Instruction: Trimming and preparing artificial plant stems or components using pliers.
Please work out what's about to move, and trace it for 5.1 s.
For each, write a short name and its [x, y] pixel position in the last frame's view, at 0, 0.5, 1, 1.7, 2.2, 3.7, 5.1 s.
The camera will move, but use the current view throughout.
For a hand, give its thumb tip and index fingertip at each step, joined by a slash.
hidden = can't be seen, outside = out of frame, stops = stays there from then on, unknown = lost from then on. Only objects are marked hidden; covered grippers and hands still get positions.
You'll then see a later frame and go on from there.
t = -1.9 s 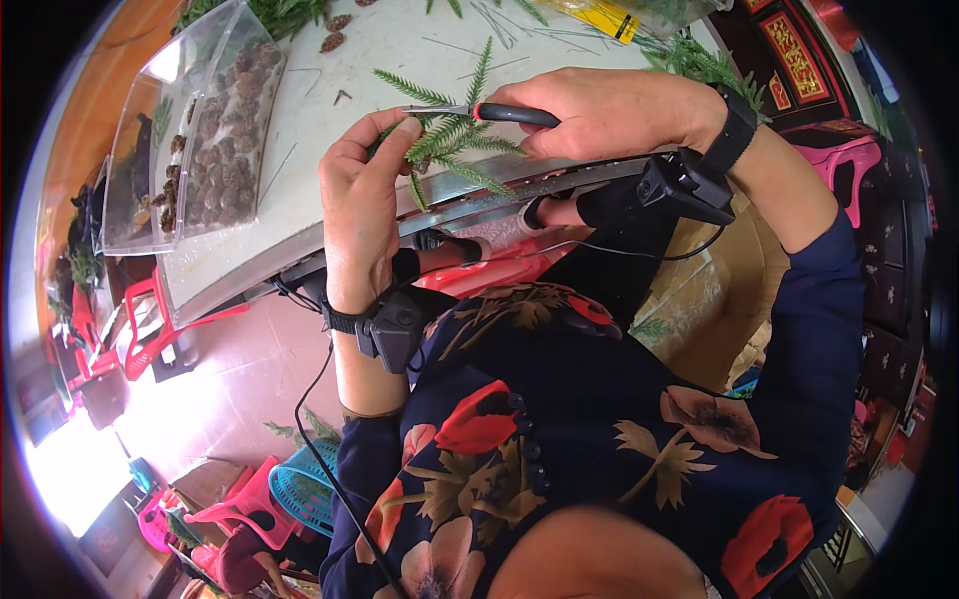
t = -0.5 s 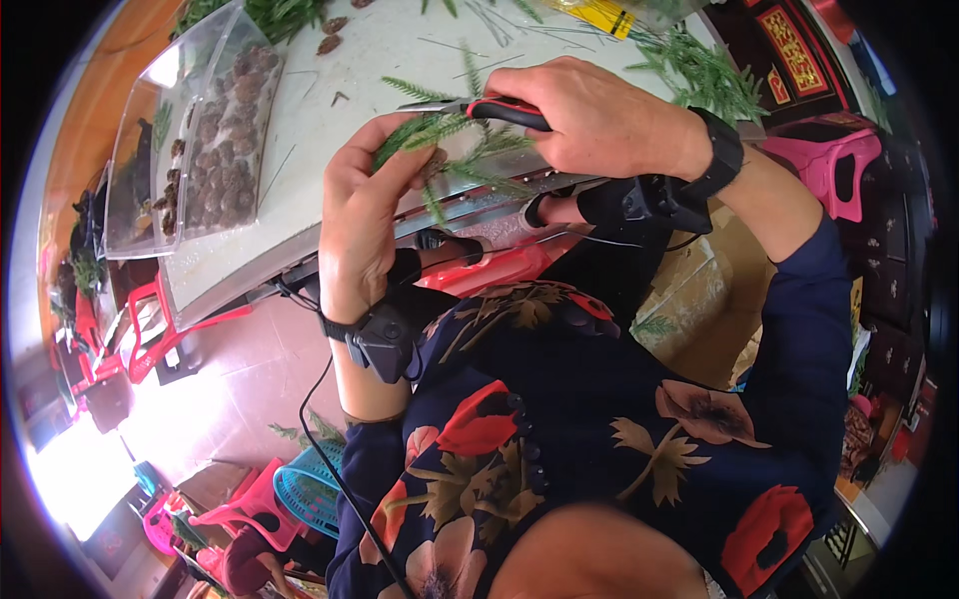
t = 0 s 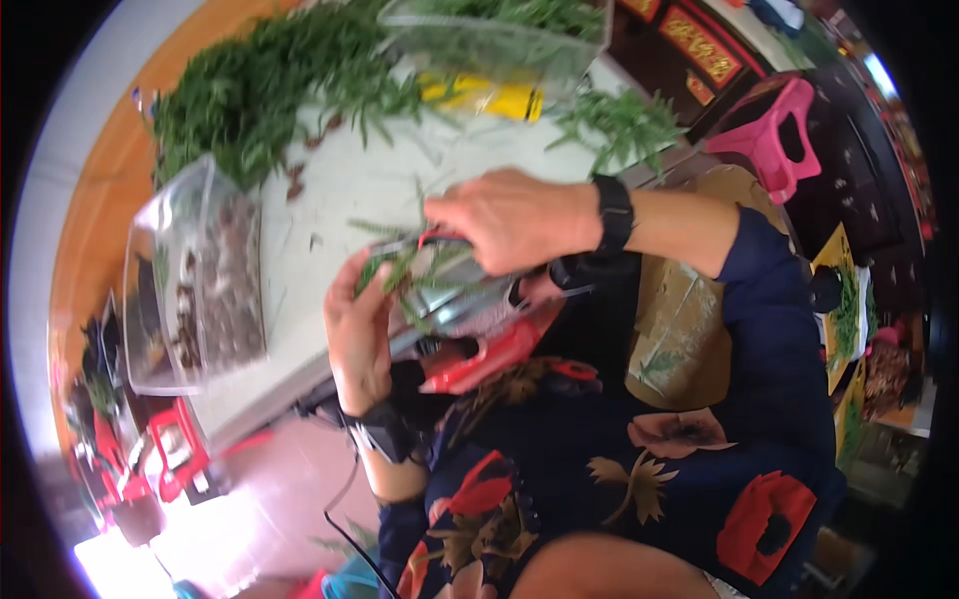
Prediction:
red and black needle-nose pliers: [426, 240] [448, 205] [480, 177] [508, 153] stops
green artificial pine sprig: [412, 270] [422, 232] hidden hidden hidden hidden hidden
small brown pine cone: [294, 190] [294, 190] [294, 190] [294, 190] [294, 190] [294, 190] [356, 238]
left hand: [385, 271]/[379, 248] [410, 245]/[389, 222] [366, 258]/[356, 251] [377, 264]/[367, 256] [376, 264]/[367, 257] [363, 262]/[354, 254] [361, 247]/[344, 228]
right hand: [475, 241]/[458, 224] [496, 222]/[477, 202] outside [508, 179]/[510, 135] [511, 108]/[509, 106] [467, 164]/[457, 153] [411, 234]/[403, 227]

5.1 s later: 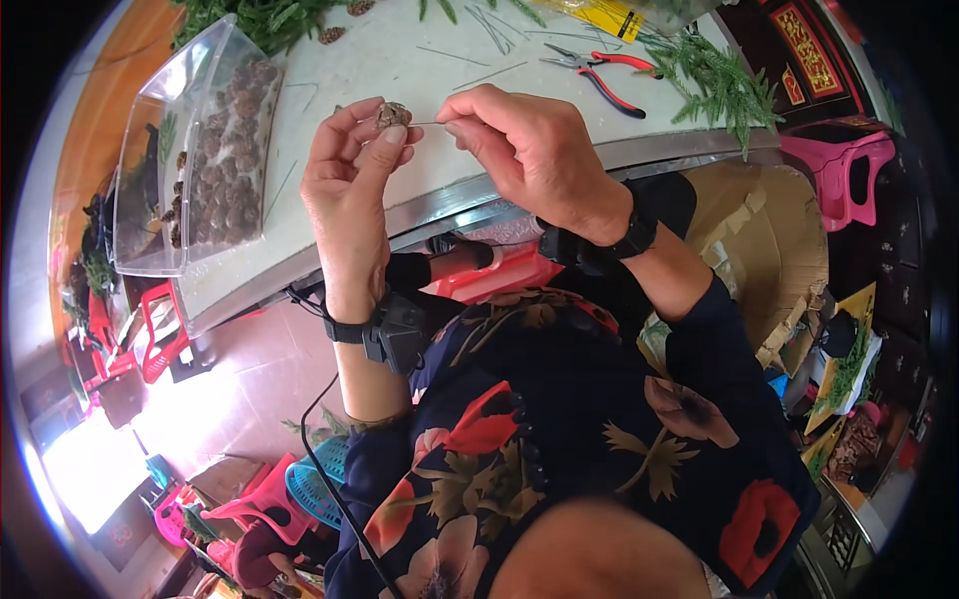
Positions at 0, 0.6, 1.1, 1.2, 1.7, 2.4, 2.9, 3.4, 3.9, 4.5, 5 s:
small brown pine cone: [393, 117] [388, 145] [375, 151] [376, 151] [382, 163] [415, 187] [417, 190] [417, 189] [432, 188] [404, 184] [423, 181]
short thin wire: [427, 123] [409, 144] [375, 150] [369, 151] [360, 160] [398, 170] [425, 164] [421, 166] [400, 151] [398, 151] [423, 128]
left hand: [397, 128]/[381, 103] [383, 152]/[381, 122] [341, 154]/[355, 128] [340, 155]/[356, 130] [340, 165]/[361, 143] [381, 173]/[409, 161] [387, 175]/[408, 170] [390, 173]/[408, 165] [410, 175]/[416, 163] [385, 164]/[376, 146] [409, 158]/[429, 166]
right hand: [462, 124]/[455, 113] [424, 140]/[423, 134] [418, 148]/[424, 143] [416, 148]/[424, 141] [421, 140]/[420, 127] [436, 138]/[434, 125] [464, 121]/[463, 106] [441, 157]/[438, 140] [408, 167]/[412, 159] [431, 145]/[419, 142] [423, 148]/[424, 152]

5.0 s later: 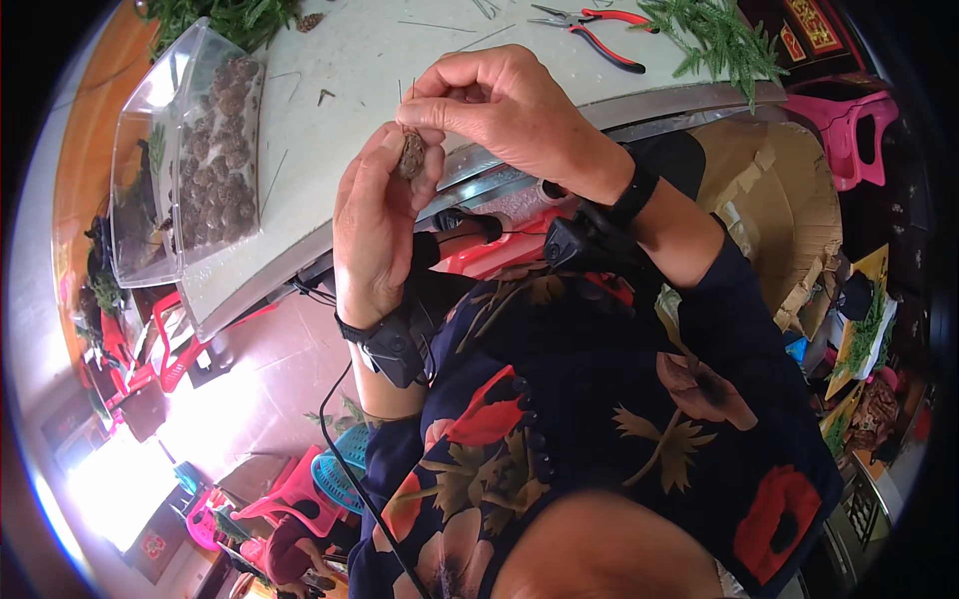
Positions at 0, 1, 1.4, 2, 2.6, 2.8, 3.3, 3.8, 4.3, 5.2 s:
small brown pine cone: [411, 153] [412, 149] [419, 142] [417, 125] [441, 128] [437, 130] [424, 95] [481, 71] [507, 94] [515, 96]
short thin wire: [406, 99] hidden hidden [428, 111] [429, 93] [430, 87] [431, 73] [488, 50] [507, 60] [517, 58]
green artificial pine sprig: hidden hidden hidden hidden hidden hidden hidden hidden outside [396, 10]
left hand: [394, 131]/[417, 137] [406, 131]/[435, 137] [412, 131]/[437, 138] [428, 122]/[424, 121] [430, 122]/[464, 128] [427, 121]/[462, 125] [433, 92]/[428, 86] [482, 66]/[459, 57] outside outside
right hand: [407, 119]/[410, 124] [436, 111]/[427, 100] [437, 124]/[429, 113] [454, 98]/[454, 92] [467, 89]/[452, 85] [461, 84]/[453, 82] [458, 91]/[451, 97] [499, 50]/[484, 60] [519, 66]/[507, 74] [527, 65]/[512, 74]

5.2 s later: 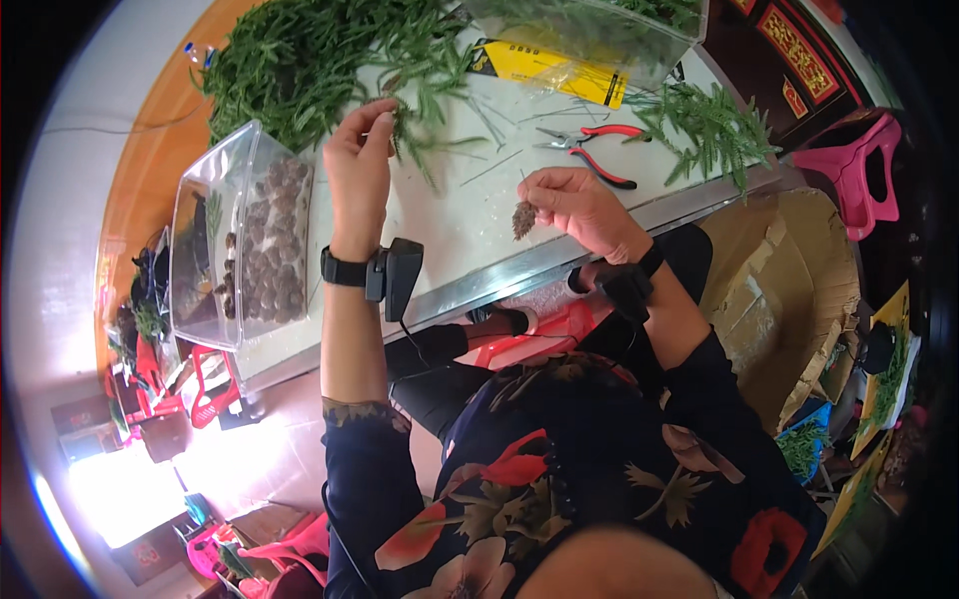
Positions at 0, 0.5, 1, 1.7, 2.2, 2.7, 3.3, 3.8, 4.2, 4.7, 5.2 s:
small brown pine cone: [523, 220] [457, 221] [430, 264] [451, 255] [450, 259] [448, 252] [449, 256] [437, 242] [433, 237] [444, 239] [441, 251]
green artificial pine sprig: [423, 135] [405, 190] [397, 227] [411, 235] [424, 236] [425, 234] [423, 237] [416, 232] [411, 233] [421, 229] [423, 239]
left hand: [390, 117]/[394, 108] [353, 212]/[369, 201] [371, 234]/[373, 226] [396, 237]/[404, 235] [409, 241]/[414, 232] [405, 244]/[411, 231] [404, 244]/[406, 231] [387, 245]/[391, 232] [381, 242]/[385, 231] [395, 242]/[406, 232] [408, 248]/[415, 237]
right hand: [532, 191]/[521, 199] [463, 195]/[462, 195] [425, 246]/[426, 245] [441, 237]/[454, 230] [439, 231]/[449, 224] [441, 231]/[443, 215] [448, 243]/[454, 219] [446, 256]/[456, 234] [441, 254]/[443, 227] [456, 249]/[461, 232] [458, 253]/[457, 241]

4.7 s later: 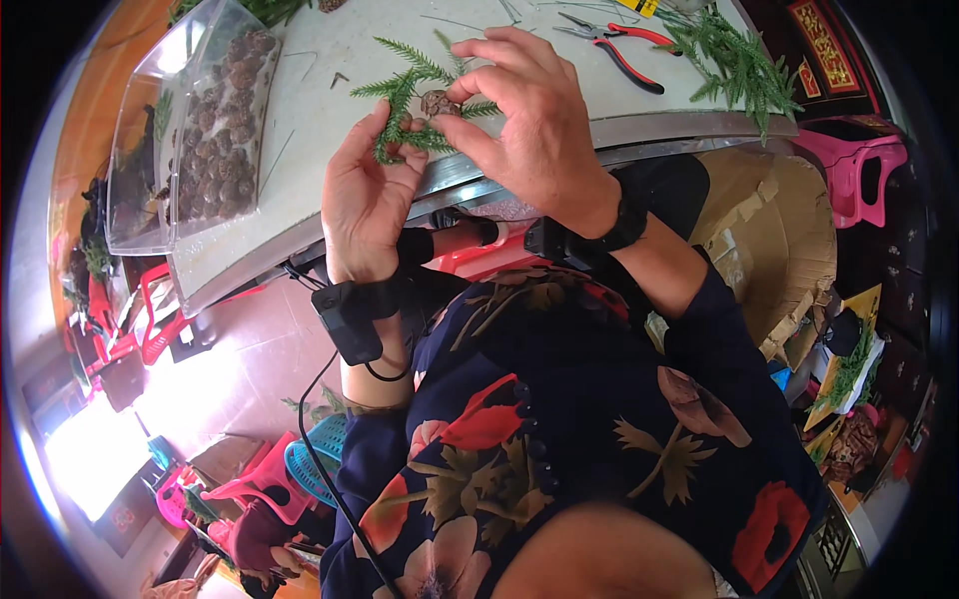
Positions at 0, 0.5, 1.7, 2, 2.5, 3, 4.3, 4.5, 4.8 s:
small brown pine cone: [439, 105] [437, 114] [435, 145] [444, 168] [443, 206] [439, 174] [433, 190] [416, 199] [429, 198]
short thin wire: hidden hidden [407, 114] [413, 123] [418, 126] [424, 130] [432, 131] hidden hidden
green artificial pine sprig: [409, 96] [413, 102] [426, 128] [446, 148] [460, 194] [444, 163] [448, 177] [444, 197] [454, 191]
left hand: [373, 111]/[386, 104] [391, 115]/[400, 105] [412, 127]/[411, 122] [418, 140]/[420, 138] [430, 163]/[434, 162] [426, 149]/[423, 146] [423, 152]/[430, 150] [408, 150]/[424, 147] [426, 152]/[435, 157]
right hand: [451, 119]/[464, 97] [458, 120]/[462, 101] [437, 125]/[431, 111] [428, 119]/[424, 109] [433, 157]/[430, 149] [440, 118]/[429, 102] [442, 118]/[438, 101] [444, 108]/[416, 94] [437, 129]/[421, 114]

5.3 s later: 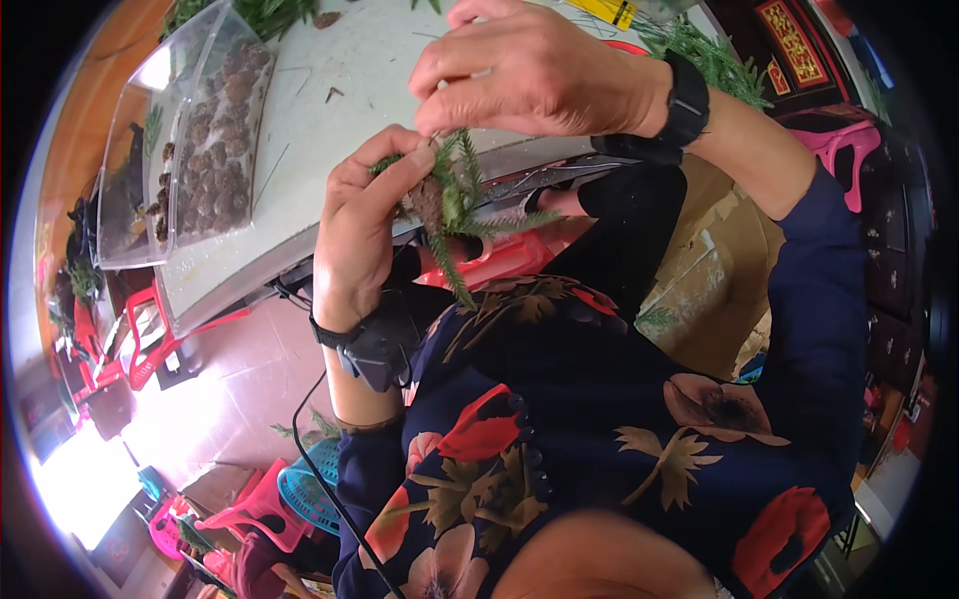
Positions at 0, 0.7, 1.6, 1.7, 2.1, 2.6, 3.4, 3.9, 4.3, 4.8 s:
red and black needle-nose pliers: [620, 46] [620, 46] [548, 66] [519, 104] [485, 124] [478, 131] [494, 129] [484, 108] [486, 50] [475, 122]
small brown pine cone: [426, 201] hidden [391, 215] [397, 212] [399, 210] [419, 219] [433, 214] [422, 167] hidden hidden
green artificial pine sprig: [453, 195] [438, 152] [419, 223] [428, 222] [434, 215] [444, 213] [456, 209] [431, 159] [422, 160] [411, 168]
left hand: [421, 153]/[432, 156] [422, 141]/[419, 143] [368, 169]/[389, 169] [367, 177]/[394, 178] [382, 165]/[402, 172] [403, 167]/[408, 169] [419, 164]/[433, 165] [416, 132]/[416, 133] [395, 134]/[395, 132] [388, 137]/[386, 136]
right hand: [461, 109]/[440, 94] [505, 96]/[517, 83] [549, 77]/[538, 53] [526, 102]/[510, 79] [513, 137]/[489, 109] [504, 143]/[483, 112] [516, 147]/[497, 114] [504, 141]/[510, 121] [498, 97]/[503, 81] [488, 143]/[504, 129]

